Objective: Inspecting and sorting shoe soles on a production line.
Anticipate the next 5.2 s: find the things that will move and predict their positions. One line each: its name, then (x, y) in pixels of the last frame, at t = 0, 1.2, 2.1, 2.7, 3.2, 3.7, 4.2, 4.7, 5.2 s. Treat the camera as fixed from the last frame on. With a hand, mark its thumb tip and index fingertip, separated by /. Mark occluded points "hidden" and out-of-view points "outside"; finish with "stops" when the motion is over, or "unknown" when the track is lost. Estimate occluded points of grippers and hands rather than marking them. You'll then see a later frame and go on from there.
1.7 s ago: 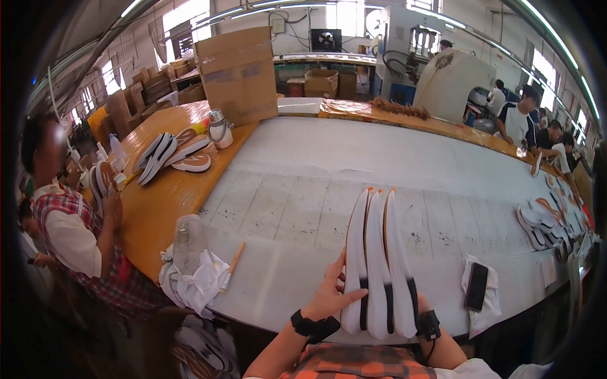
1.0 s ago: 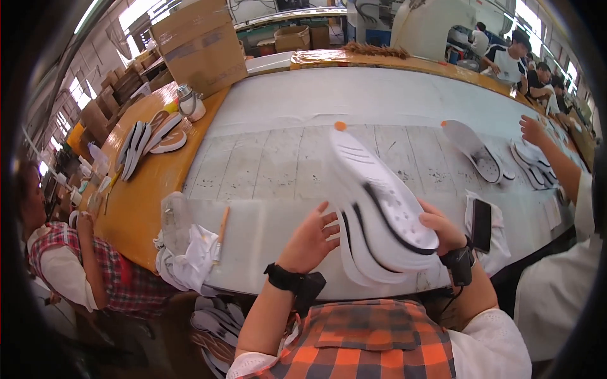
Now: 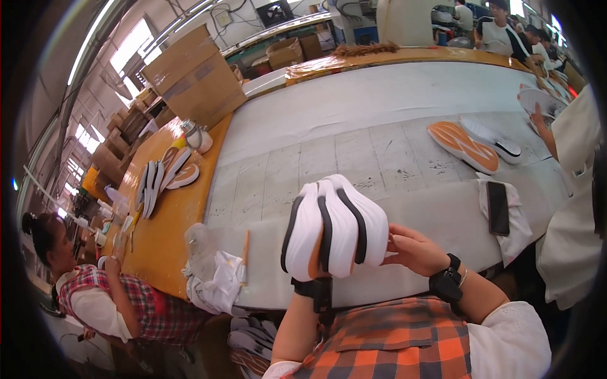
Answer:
stacked pair of white shoe soles: (319, 230) (336, 246) (357, 232) (173, 196) stops
white shoe sole with orange tread: (364, 220) (367, 219) (405, 203) (340, 225) (334, 232) (289, 230) hidden hidden hidden
white shoe sole with orange tread: (463, 147) (463, 147) (463, 147) (463, 147) (463, 147) (463, 147) (435, 153) (423, 144) (385, 194)
white shoe sole with orange tread: (492, 140) (492, 140) (492, 140) (492, 140) (492, 140) (492, 140) (492, 140) (492, 140) (465, 144)
left hand: (296, 229)/(322, 213) (334, 250)/(339, 242) (322, 241)/(337, 235) (326, 225)/(351, 216) (327, 231)/(338, 215) (351, 238)/(359, 223) (354, 232)/(362, 223) (354, 232)/(364, 223) (346, 227)/(371, 222)
right hand: (393, 237)/(374, 227) (397, 277)/(390, 233) (435, 230)/(420, 223) (382, 271)/(371, 234) (390, 272)/(383, 228) (364, 273)/(345, 233) (457, 177)/(455, 173) (435, 165)/(437, 154) (489, 154)/(495, 155)

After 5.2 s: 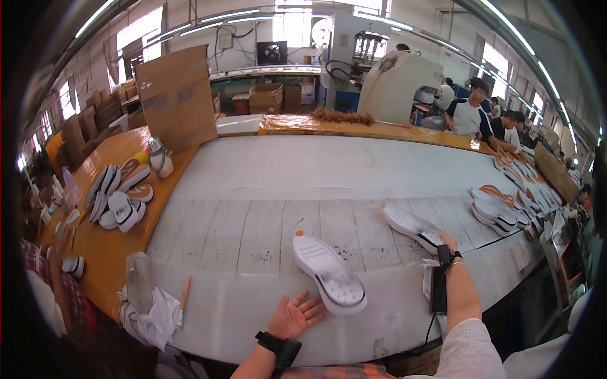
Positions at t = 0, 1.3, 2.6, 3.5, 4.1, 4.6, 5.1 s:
white shoe sole with orange tread: (328, 273) (303, 290) (297, 303) (315, 294) (261, 318) (311, 284) hidden
white shoe sole with orange tread: (414, 227) (321, 279) (263, 304) (101, 220) (97, 240) stops
left hand: (284, 294)/(309, 292) (308, 321)/(284, 275) (264, 311)/(280, 301) (186, 274)/(210, 257) (250, 304)/(282, 292) (275, 300)/(286, 286) (275, 301)/(285, 294)
right hand: (436, 235)/(442, 235) (371, 304)/(342, 295) (317, 352)/(314, 307) (327, 354)/(331, 307) (324, 357)/(314, 329) (339, 317)/(344, 281) (304, 327)/(295, 319)

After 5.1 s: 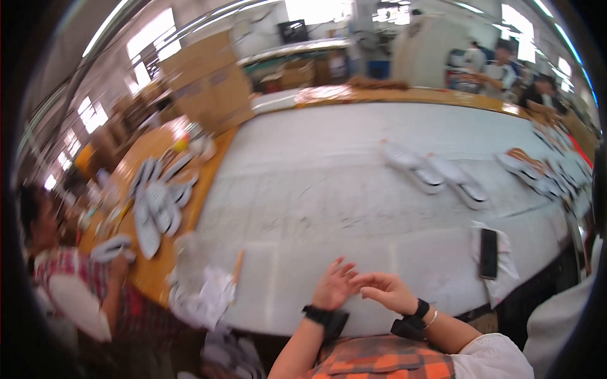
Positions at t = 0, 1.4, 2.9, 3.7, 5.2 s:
left hand: (333, 267)/(343, 259) (334, 250)/(342, 246) (337, 248)/(347, 245) (346, 246)/(353, 244) (343, 246)/(351, 244)

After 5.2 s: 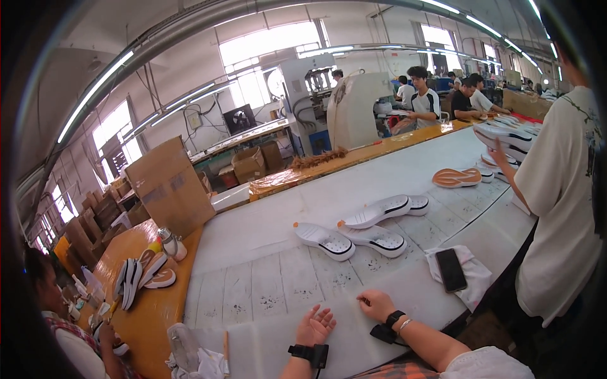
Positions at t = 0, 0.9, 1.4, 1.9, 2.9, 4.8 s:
white shoe sole with orange tread: (374, 240) (374, 240) (374, 240) (374, 240) (354, 248) (318, 324)
white shoe sole with orange tread: (324, 241) (324, 241) (324, 241) (324, 241) (324, 241) (308, 302)
right hand: (361, 302)/(360, 299) (365, 303)/(362, 301) (365, 303)/(363, 302) (367, 302)/(364, 300) (375, 258)/(376, 263) (360, 243)/(357, 239)

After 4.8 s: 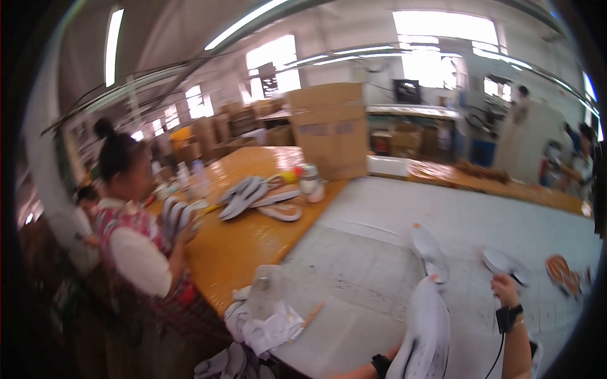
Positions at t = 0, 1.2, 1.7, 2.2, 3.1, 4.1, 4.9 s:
white shoe sole with orange tread: (417, 346) (364, 333) (364, 333) (327, 337) (430, 314) (453, 348) (452, 332)
white shoe sole with orange tread: (429, 322) (421, 337) (446, 338) (457, 336) (448, 330) (440, 334) (428, 340)
white shoe sole with orange tread: (429, 254) (452, 327) (464, 337) (477, 335) (470, 332) (437, 318) (414, 342)
left hand: (409, 322)/(424, 318) (405, 319)/(427, 323) (413, 318)/(435, 321) (332, 359)/(341, 359) (420, 350)/(418, 312) (402, 298)/(432, 311) (398, 339)/(402, 338)
right hand: (492, 285)/(491, 279) (454, 364)/(461, 353) (454, 364)/(445, 357) (464, 369)/(455, 365) (460, 359)/(447, 353) (471, 329)/(462, 315) outside/(455, 342)

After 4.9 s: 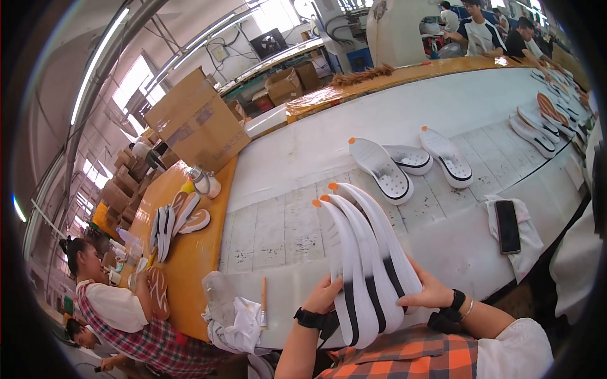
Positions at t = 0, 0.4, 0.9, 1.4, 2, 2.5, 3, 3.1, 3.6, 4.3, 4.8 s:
white shoe sole with orange tread: (389, 244) (391, 244) (404, 239) (364, 259) (321, 277) (363, 240) (223, 371) (232, 374) hidden hidden hidden
white shoe sole with orange tread: (370, 263) (376, 267) (197, 214) (179, 231) stops
white shoe sole with orange tread: (349, 275) (356, 278) (178, 222) (169, 244) stops
white shoe sole with orange tread: (381, 171) (381, 171) (381, 171) (381, 171) (381, 171) (381, 171) (381, 171) (381, 171) (347, 194) (348, 253) (345, 249)
white shoe sole with orange tread: (447, 157) (447, 157) (447, 157) (447, 157) (447, 157) (447, 157) (447, 157) (447, 157) (447, 157) (405, 158) (346, 168)
white shoe sole with orange tread: (410, 159) (410, 159) (410, 159) (410, 159) (410, 159) (410, 159) (410, 159) (410, 159) (410, 159) (410, 159) (327, 176)
left hand: (341, 276)/(349, 272) (347, 284)/(360, 279) (220, 254)/(232, 237) (360, 270)/(379, 256) (316, 264)/(339, 246) (352, 265)/(363, 250) (359, 256)/(370, 248) (358, 256)/(369, 248) (348, 258)/(368, 252) (337, 259)/(360, 247) (342, 258)/(364, 248)
right hand: (398, 304)/(397, 253) (401, 299)/(403, 250) (417, 285)/(420, 253) (388, 320)/(381, 272) (404, 289)/(394, 279) (411, 263)/(409, 233) (351, 277)/(336, 263) (369, 246)/(362, 237) (373, 223)/(369, 222) (418, 168)/(418, 174) (382, 176)/(381, 168)

